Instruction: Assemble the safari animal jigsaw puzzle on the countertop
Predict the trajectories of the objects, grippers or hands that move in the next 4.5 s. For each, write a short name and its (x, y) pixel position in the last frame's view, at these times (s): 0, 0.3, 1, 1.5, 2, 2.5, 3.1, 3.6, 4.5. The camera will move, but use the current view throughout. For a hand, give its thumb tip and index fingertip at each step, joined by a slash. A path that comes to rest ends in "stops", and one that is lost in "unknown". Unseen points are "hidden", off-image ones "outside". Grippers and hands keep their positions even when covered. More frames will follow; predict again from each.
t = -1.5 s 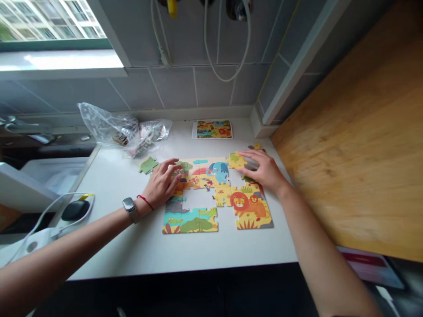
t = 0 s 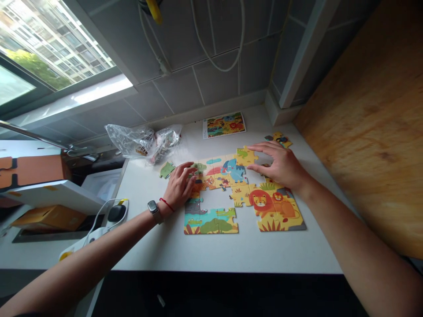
yellow crocodile puzzle piece: (246, 157) (235, 188) (233, 213) (250, 225) (246, 220) stops
left hand: (194, 177)/(196, 172) (194, 177)/(196, 172) (231, 223)/(233, 195) (245, 235)/(250, 217) (247, 233)/(244, 204) (246, 231)/(245, 210) (245, 230)/(246, 215) (245, 228)/(247, 216) (189, 172)/(193, 168)
right hand: (246, 165)/(243, 149) (239, 196)/(227, 178) (238, 174)/(235, 173) (238, 174)/(235, 173) (237, 176)/(234, 175) (237, 176)/(234, 175) (237, 176)/(234, 175) (236, 177)/(234, 175) (270, 150)/(276, 138)

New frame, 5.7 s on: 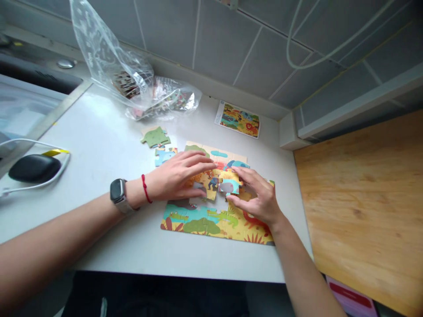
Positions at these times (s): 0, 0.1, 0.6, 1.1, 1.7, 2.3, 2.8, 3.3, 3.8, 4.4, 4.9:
explorer body puzzle piece: (210, 184) (206, 186) (206, 187) (205, 186) (205, 175) (219, 196) (223, 194) (227, 198) (231, 201) (226, 192) (224, 190)
hippo snout puzzle piece: (229, 183) (228, 184) (224, 189) (224, 190) (234, 184) (239, 180) (241, 170) stops
left hand: (207, 192)/(218, 168) (205, 198)/(219, 174) (203, 196)/(214, 179) (201, 202)/(212, 178) (200, 186)/(210, 163) (211, 208)/(219, 197) (213, 205)/(218, 202) (212, 207)/(219, 201) (219, 209)/(215, 204) (223, 219)/(210, 208) (221, 200)/(213, 199)
right hand: (230, 195)/(232, 168) (228, 196)/(229, 170) (226, 200)/(225, 174) (229, 195)/(226, 175) (238, 189)/(239, 172) (236, 187)/(232, 173) (233, 190)/(226, 179) (230, 195)/(224, 188) (229, 193)/(227, 195) (229, 192)/(228, 191) (229, 190)/(226, 189)

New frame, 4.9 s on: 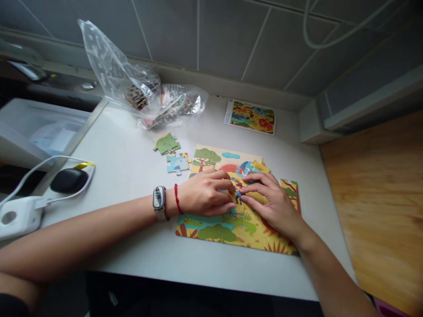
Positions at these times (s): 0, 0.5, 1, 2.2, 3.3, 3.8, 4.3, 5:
tree branch puzzle piece: (289, 189) (289, 189) (289, 189) (292, 189) (246, 198) (244, 198) (244, 197) (246, 187)
left hand: (236, 206)/(227, 204) (232, 228)/(224, 218) (233, 228)/(220, 219) (235, 228)/(221, 215) (238, 202)/(236, 191) (233, 194)/(233, 193) (232, 188)/(233, 188) (235, 192)/(238, 178)
right hand: (244, 195)/(241, 193) (243, 197)/(245, 197) (266, 189)/(266, 185) (291, 179)/(297, 176) (256, 190)/(258, 186) (255, 192)/(258, 188) (257, 192)/(259, 188) (262, 187)/(264, 184)

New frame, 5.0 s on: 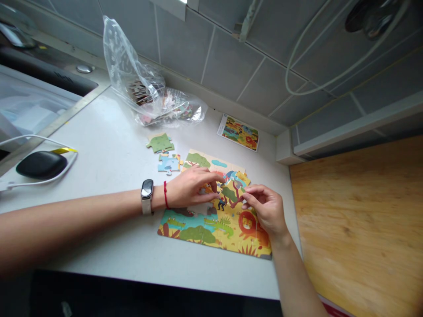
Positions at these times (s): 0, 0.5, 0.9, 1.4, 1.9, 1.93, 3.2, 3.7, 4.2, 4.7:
tree branch puzzle piece: (231, 193) (227, 192) (226, 178) (224, 170) (202, 207) (203, 207) (199, 204) (198, 197) (195, 197) (197, 187)
left hand: (220, 197)/(224, 184) (218, 198)/(235, 177) (218, 187)/(225, 163) (218, 182)/(220, 152) (194, 218)/(207, 194) (194, 218)/(207, 194) (197, 204)/(199, 195) (196, 199)/(199, 184) (193, 209)/(203, 186) (193, 193)/(202, 183)
right hand: (243, 194)/(245, 192) (240, 198)/(239, 192) (244, 195)/(242, 186) (248, 191)/(245, 187) (246, 190)/(243, 187) (246, 190)/(243, 187) (243, 192)/(238, 187) stops

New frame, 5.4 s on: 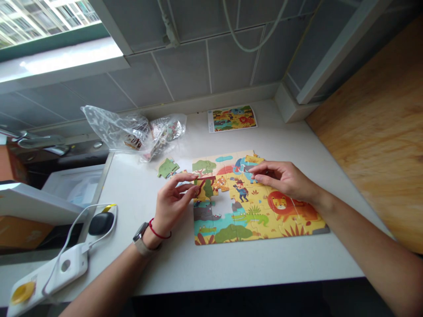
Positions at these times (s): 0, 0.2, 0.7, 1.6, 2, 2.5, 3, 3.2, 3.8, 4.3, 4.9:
tree branch puzzle piece: (206, 188) (207, 187) (203, 184) (197, 209) (198, 215) (227, 182) (225, 178) (226, 180) (223, 184) (215, 186) (209, 186)
green foliage corner puzzle piece: (167, 167) (167, 167) (167, 167) (167, 167) (167, 167) (167, 167) (167, 167) (167, 167) (167, 168) (179, 175) (208, 212)
left hand: (198, 187)/(194, 181) (198, 187)/(194, 182) (196, 186)/(193, 183) (200, 198)/(202, 191) (201, 199)/(206, 190) (187, 184)/(192, 182) (199, 196)/(206, 197) (198, 193)/(205, 192) (173, 172)/(166, 160) (170, 173)/(170, 166) (203, 202)/(205, 198)
right hand: (254, 179)/(248, 175) (253, 179)/(248, 174) (269, 162)/(268, 187) (223, 199)/(219, 190) (223, 202)/(217, 188) (246, 175)/(240, 172) (246, 168)/(241, 172) (241, 168)/(244, 179) (237, 179)/(236, 184) (233, 191)/(226, 192) (225, 221)/(222, 228)

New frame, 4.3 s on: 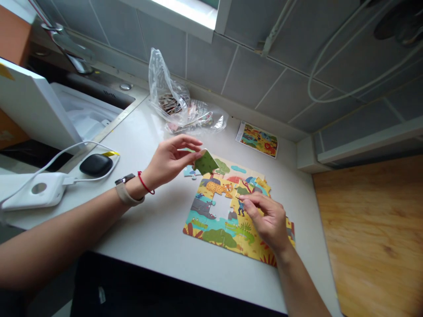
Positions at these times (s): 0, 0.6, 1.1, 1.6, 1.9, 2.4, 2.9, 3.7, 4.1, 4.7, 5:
hippo snout puzzle piece: (260, 188) (260, 188) (260, 188) (260, 188) (260, 188) (260, 192) (250, 196) (221, 208) stops
green foliage corner puzzle piece: (206, 163) (216, 209) (216, 207) (217, 205) (221, 184) (221, 184) (221, 184) (221, 181) (220, 175) stops
left hand: (205, 157)/(202, 150) (218, 198)/(221, 196) (217, 195)/(220, 190) (216, 192)/(218, 190) (202, 162)/(205, 160) (206, 169)/(209, 168) (210, 187)/(216, 187) (209, 194)/(218, 191) (210, 195)/(218, 190) (209, 193)/(215, 192) (197, 163)/(198, 149)
right hand: (245, 202)/(238, 200) (232, 225)/(224, 229) (232, 225)/(226, 228) (232, 222)/(224, 216) (237, 204)/(231, 192) (260, 191)/(264, 181) (257, 192)/(258, 188) (221, 216)/(216, 206) (221, 216)/(218, 208) (244, 200)/(238, 194) (260, 192)/(255, 188)

